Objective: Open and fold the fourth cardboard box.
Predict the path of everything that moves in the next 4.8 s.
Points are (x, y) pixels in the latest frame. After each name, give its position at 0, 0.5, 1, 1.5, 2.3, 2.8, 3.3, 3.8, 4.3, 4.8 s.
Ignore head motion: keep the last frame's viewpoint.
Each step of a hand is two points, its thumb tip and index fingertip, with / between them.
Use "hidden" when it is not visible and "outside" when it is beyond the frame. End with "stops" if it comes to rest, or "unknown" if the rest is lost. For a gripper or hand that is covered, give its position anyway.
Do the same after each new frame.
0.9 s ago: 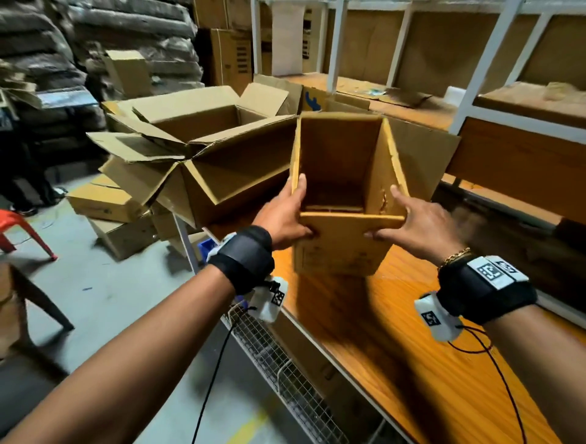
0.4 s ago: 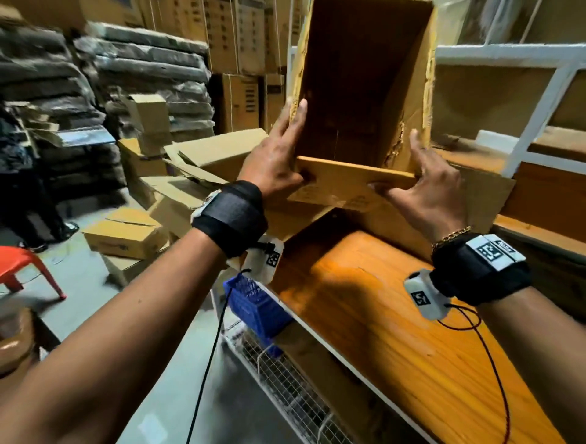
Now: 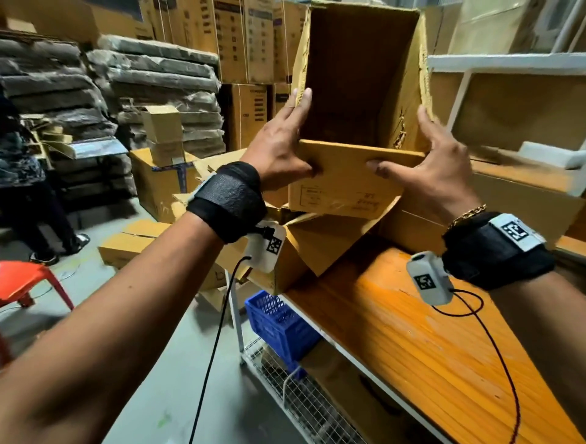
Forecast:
small open brown cardboard box: (357, 119) (320, 81) (286, 89) (268, 123) (265, 169) (269, 176) (270, 178) (269, 172) (265, 175) (263, 171)
left hand: (314, 175)/(303, 89) (286, 122)/(268, 49) (257, 118)/(249, 61) (248, 132)/(254, 91) (247, 184)/(258, 166) (245, 185)/(248, 184) (242, 179)/(253, 182) (241, 170)/(253, 172) (235, 184)/(245, 176) (224, 200)/(240, 184)
right hand: (376, 162)/(426, 106) (329, 103)/(377, 56) (290, 111)/(335, 77) (266, 126)/(314, 111) (258, 175)/(290, 166) (291, 200)/(303, 187) (285, 200)/(291, 195) (293, 187)/(294, 188) (290, 200)/(302, 192) (261, 218)/(288, 196)

